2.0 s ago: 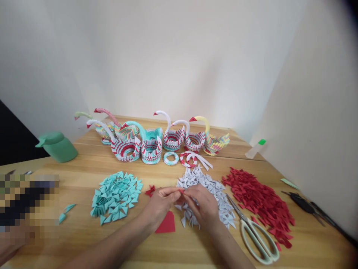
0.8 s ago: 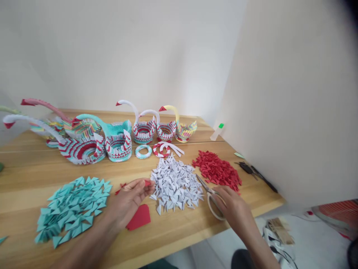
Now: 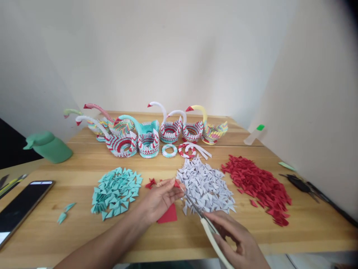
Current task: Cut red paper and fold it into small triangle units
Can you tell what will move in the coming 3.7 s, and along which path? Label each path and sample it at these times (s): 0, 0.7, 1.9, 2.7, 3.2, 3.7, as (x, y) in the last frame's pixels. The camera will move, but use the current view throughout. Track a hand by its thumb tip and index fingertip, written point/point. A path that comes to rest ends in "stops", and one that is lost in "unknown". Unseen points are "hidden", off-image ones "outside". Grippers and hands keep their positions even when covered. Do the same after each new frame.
white-handled scissors: (206, 223) (200, 218) (192, 214) (194, 210) (191, 210) (193, 213)
small folded red paper piece: (177, 184) (176, 185) (175, 183) (171, 179) (172, 182) (171, 179)
left hand: (175, 180)/(178, 183) (178, 182)/(180, 186) (174, 178)/(177, 182) (170, 175)/(172, 177) (173, 176)/(176, 180) (169, 173)/(172, 178)
right hand: (212, 232)/(203, 217) (210, 229)/(201, 212) (201, 225)/(193, 209) (204, 223)/(196, 208) (199, 219)/(193, 205) (201, 223)/(194, 210)

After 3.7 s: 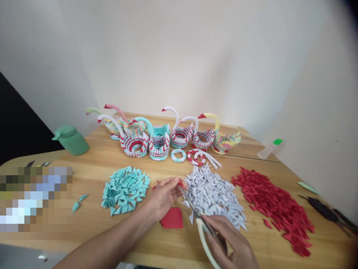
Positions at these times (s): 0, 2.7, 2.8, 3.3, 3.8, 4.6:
white-handled scissors: (201, 222) (261, 230) stops
red paper sheet: hidden hidden hidden (174, 224) (172, 217) (168, 213)
left hand: (179, 178)/(181, 182) (170, 212)/(176, 206) (170, 216)/(177, 209) (171, 219)/(181, 214) (162, 217)/(167, 214) outside
right hand: (210, 235)/(203, 219) (201, 237)/(196, 243) (194, 225)/(189, 225) (183, 215)/(177, 219) (184, 221)/(181, 225) (174, 222)/(172, 214)

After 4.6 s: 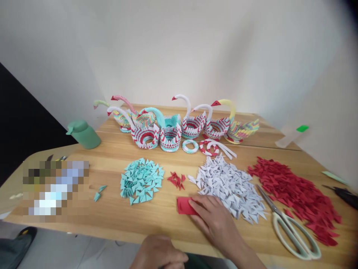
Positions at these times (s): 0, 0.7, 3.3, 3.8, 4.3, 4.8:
red paper sheet: (186, 204) (186, 203) (189, 212) (192, 210) (196, 209) (200, 212)
left hand: (182, 268)/(191, 266) (176, 236)/(176, 246) unknown
right hand: (193, 213)/(190, 205) (196, 210)/(190, 207) (203, 215)/(194, 211) (201, 212)/(200, 199) (214, 212)/(206, 206) (210, 213)/(207, 214)

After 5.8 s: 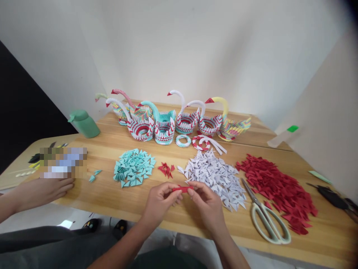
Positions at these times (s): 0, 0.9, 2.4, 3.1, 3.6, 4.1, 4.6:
red paper sheet: (181, 189) (181, 187) (179, 191) (177, 191) (180, 189) (185, 162) (184, 162)
left hand: (181, 190)/(180, 191) (183, 190)/(181, 193) (178, 192)/(175, 201) (177, 192)/(177, 201) (179, 191)/(179, 196) (184, 159)/(185, 163) (182, 159)/(184, 162)
right hand: (189, 189)/(188, 185) (186, 188)/(185, 179) (186, 193)/(181, 195) (182, 189)/(178, 190) (183, 188)/(183, 190) (188, 160)/(187, 159) (188, 160)/(184, 159)

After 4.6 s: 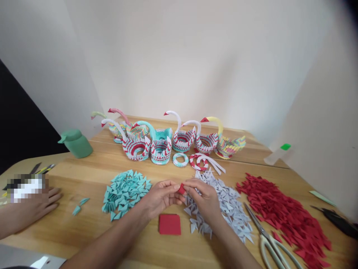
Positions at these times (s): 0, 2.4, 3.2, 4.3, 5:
left hand: (180, 186)/(181, 190) (179, 192)/(182, 193) (178, 188)/(178, 194) (178, 192)/(178, 197) (178, 187)/(178, 191)

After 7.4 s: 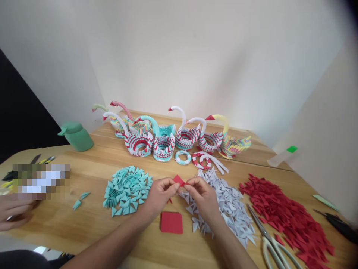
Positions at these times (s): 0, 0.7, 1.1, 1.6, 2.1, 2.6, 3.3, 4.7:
red paper sheet: (179, 181) (180, 182) (180, 180) (181, 187) (176, 191) (175, 189) (179, 192) hidden
left hand: (180, 184)/(179, 192) (182, 187)/(181, 191) (180, 184)/(176, 188) (182, 184)/(179, 190) (179, 183)/(178, 193) (179, 181)/(176, 189) (182, 186)/(180, 193) (186, 195)/(183, 203)
right hand: (186, 184)/(187, 187) (185, 183)/(188, 184) (183, 184)/(183, 176) (184, 185)/(183, 187) (187, 188)/(179, 188) (186, 188)/(178, 187) (183, 186)/(184, 193) (184, 185)/(187, 194)

